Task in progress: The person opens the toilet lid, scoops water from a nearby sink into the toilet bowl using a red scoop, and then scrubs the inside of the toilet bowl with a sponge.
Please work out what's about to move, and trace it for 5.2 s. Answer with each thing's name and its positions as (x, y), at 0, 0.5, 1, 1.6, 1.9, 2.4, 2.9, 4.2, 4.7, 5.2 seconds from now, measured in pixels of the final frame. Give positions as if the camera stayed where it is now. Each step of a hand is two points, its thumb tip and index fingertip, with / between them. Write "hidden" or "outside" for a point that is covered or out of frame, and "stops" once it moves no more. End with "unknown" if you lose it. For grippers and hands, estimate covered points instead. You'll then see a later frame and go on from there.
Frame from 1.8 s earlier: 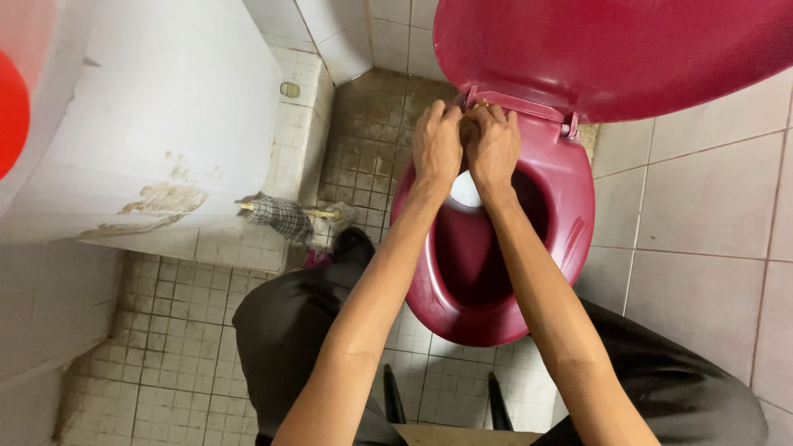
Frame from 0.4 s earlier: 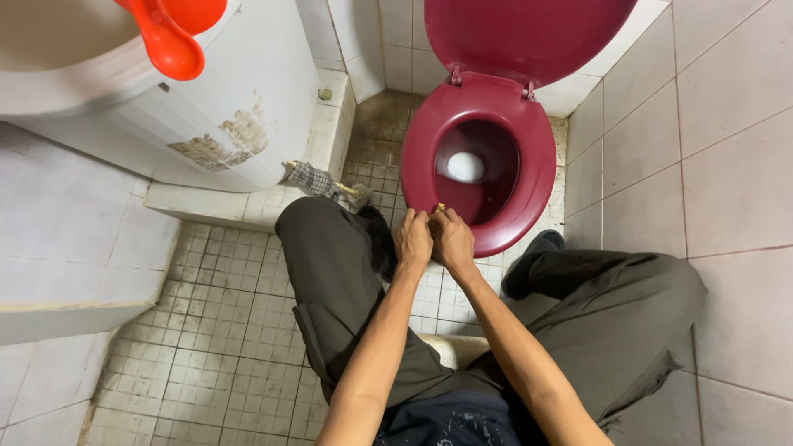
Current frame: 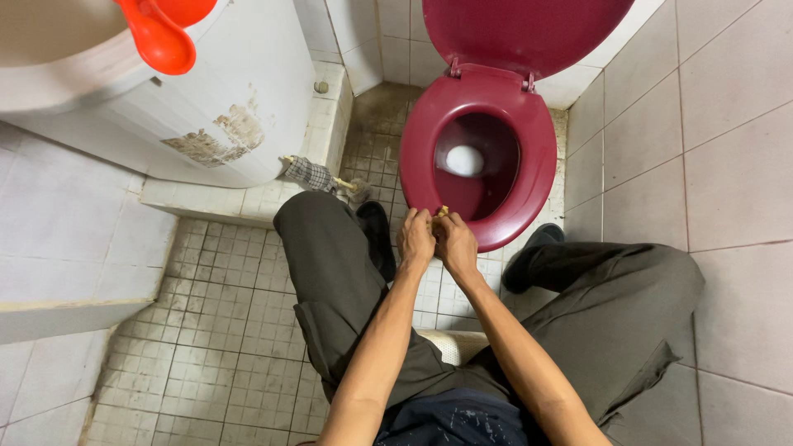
small yellow sponge: (437, 218) (439, 210) (425, 165) (418, 111) (418, 142) (439, 213) (448, 219) (457, 235) (450, 226) (425, 215)
left hand: (428, 223)/(428, 220) (431, 219)/(429, 212) (421, 175)/(417, 170) (412, 123)/(409, 115) (413, 154)/(410, 146) (430, 227)/(432, 216) (439, 222)/(437, 215) (453, 247)/(448, 234) (442, 244)/(442, 233) (419, 230)/(418, 223)
right hand: (439, 232)/(435, 221) (438, 219)/(436, 210) (429, 173)/(426, 164) (422, 117)/(418, 110) (424, 149)/(418, 141) (440, 219)/(437, 208) (445, 226)/(449, 211) (462, 244)/(457, 228) (452, 234)/(452, 225) (428, 233)/(424, 214)

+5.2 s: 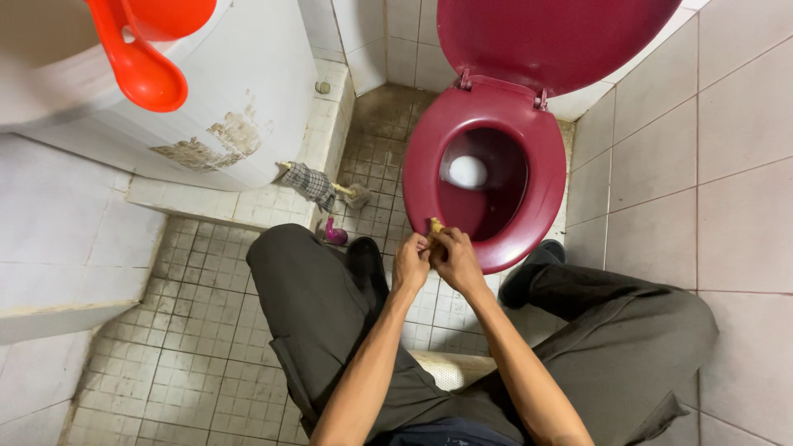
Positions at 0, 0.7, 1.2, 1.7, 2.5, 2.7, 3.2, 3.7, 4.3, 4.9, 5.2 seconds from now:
small yellow sponge: (434, 235) (441, 234) (442, 235) (441, 234) (451, 235) (443, 217) (454, 233) (433, 204) (442, 216) (451, 232) (438, 208)
left hand: (426, 250)/(426, 242) (438, 240)/(434, 234) (435, 243)/(434, 233) (435, 240)/(434, 231) (439, 243)/(442, 234) (435, 224)/(434, 219) (444, 244)/(444, 236) (426, 213)/(425, 205) (435, 222)/(434, 214) (444, 240)/(443, 232) (434, 220)/(432, 211)
right hand: (436, 255)/(433, 235) (442, 243)/(443, 232) (443, 246)/(445, 234) (445, 239)/(444, 222) (452, 247)/(452, 235) (445, 229)/(444, 215) (450, 248)/(454, 240) (435, 215)/(439, 192) (442, 226)/(445, 212) (453, 243)/(452, 229) (440, 216)/(438, 206)

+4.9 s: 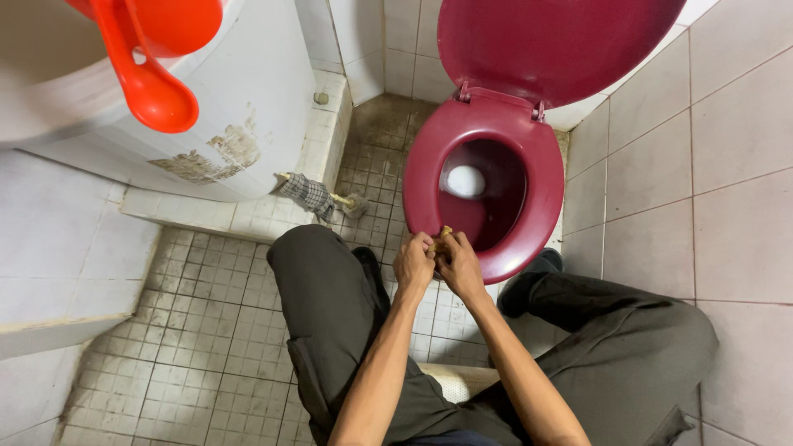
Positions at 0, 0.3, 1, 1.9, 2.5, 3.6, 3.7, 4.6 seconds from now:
small yellow sponge: (437, 244) (424, 220) (438, 235) (440, 236) (446, 242) (439, 242) (440, 241) (431, 222)
left hand: (430, 252)/(429, 244) (420, 231)/(417, 223) (429, 243)/(429, 235) (428, 243)/(428, 233) (433, 251)/(434, 241) (430, 248)/(429, 243) (431, 248)/(430, 243) (422, 230)/(421, 225)
right hand: (439, 254)/(439, 241) (426, 228)/(424, 218) (437, 245)/(437, 235) (438, 248)/(437, 235) (445, 255)/(442, 247) (441, 252)/(436, 244) (442, 250)/(438, 240) (434, 233)/(429, 220)

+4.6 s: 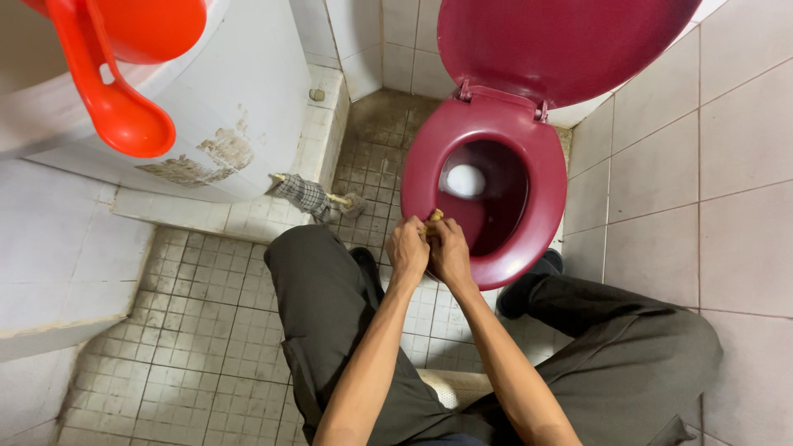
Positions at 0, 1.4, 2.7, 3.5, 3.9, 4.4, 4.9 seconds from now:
small yellow sponge: (431, 225) (431, 236) (432, 246) (422, 194) (425, 229) (429, 254) (417, 198)
left hand: (421, 233)/(421, 229) (423, 236)/(423, 229) (420, 248)/(420, 243) (411, 197)/(410, 191) (414, 234)/(412, 233) (419, 260)/(417, 254) (410, 201)/(407, 196)
right hand: (433, 237)/(429, 224) (437, 239)/(432, 227) (434, 252)/(432, 241) (425, 198)/(425, 191) (430, 236)/(426, 226) (430, 260)/(432, 251) (422, 203)/(421, 194)

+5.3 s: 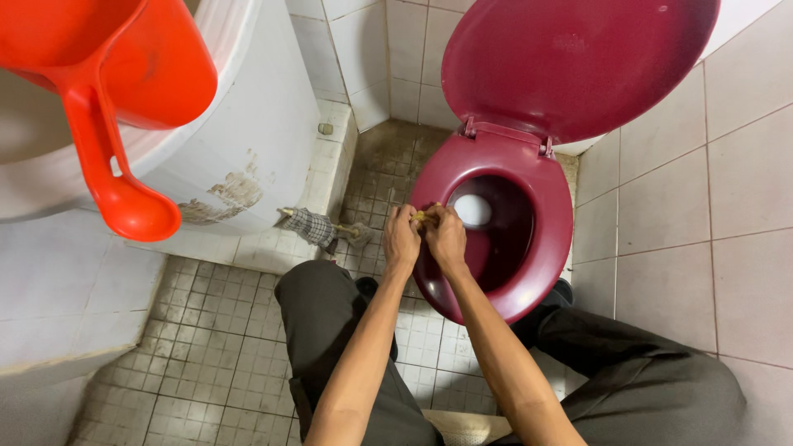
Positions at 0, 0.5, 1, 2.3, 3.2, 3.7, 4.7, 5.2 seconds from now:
small yellow sponge: (424, 218) (425, 250) (433, 278) (436, 239) (530, 327) (572, 276) (546, 329) (566, 293)
left hand: (416, 222)/(414, 215) (414, 255)/(415, 246) (425, 280)/(425, 272) (426, 239)/(427, 234) (525, 321)/(527, 315) (564, 270)/(567, 265) (534, 330)/(539, 322) (553, 293)/(559, 284)
right hand: (428, 222)/(430, 213) (430, 257)/(428, 248) (439, 287)/(440, 277) (439, 244)/(438, 234) (532, 330)/(538, 324) (575, 279)/(582, 272) (549, 331)/(554, 324) (567, 297)/(574, 291)

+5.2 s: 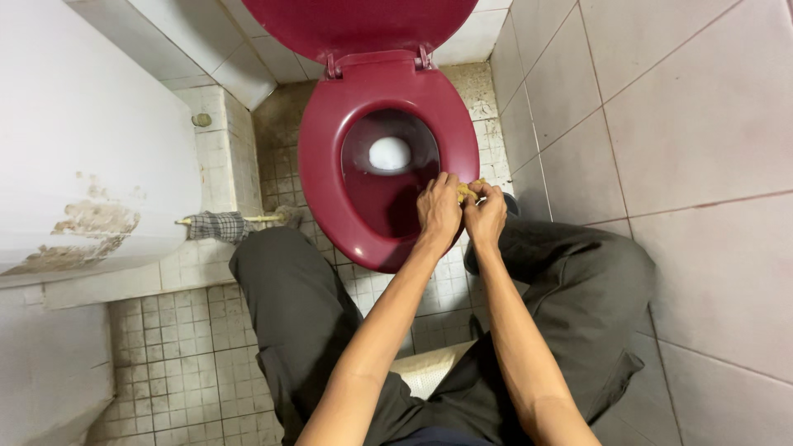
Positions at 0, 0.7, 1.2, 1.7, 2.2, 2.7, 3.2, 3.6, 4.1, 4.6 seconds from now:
small yellow sponge: (466, 192) (470, 135) (471, 206) (415, 254) (399, 252) (391, 252) (413, 246) (398, 252) (411, 243) (438, 231)
left hand: (453, 197)/(455, 186) (459, 138)/(457, 132) (460, 206)/(459, 201) (404, 260)/(407, 252) (396, 259)/(391, 252) (388, 265)/(385, 260) (409, 263)/(406, 253) (398, 262)/(392, 256) (412, 264)/(410, 253) (433, 261)/(438, 241)
right hand: (469, 195)/(474, 187) (472, 143)/(475, 132) (472, 207)/(480, 202) (418, 256)/(423, 249) (407, 253)/(406, 244) (393, 261)/(397, 247) (416, 253)/(415, 242) (408, 256)/(402, 246) (415, 255)/(412, 242) (446, 239)/(443, 226)

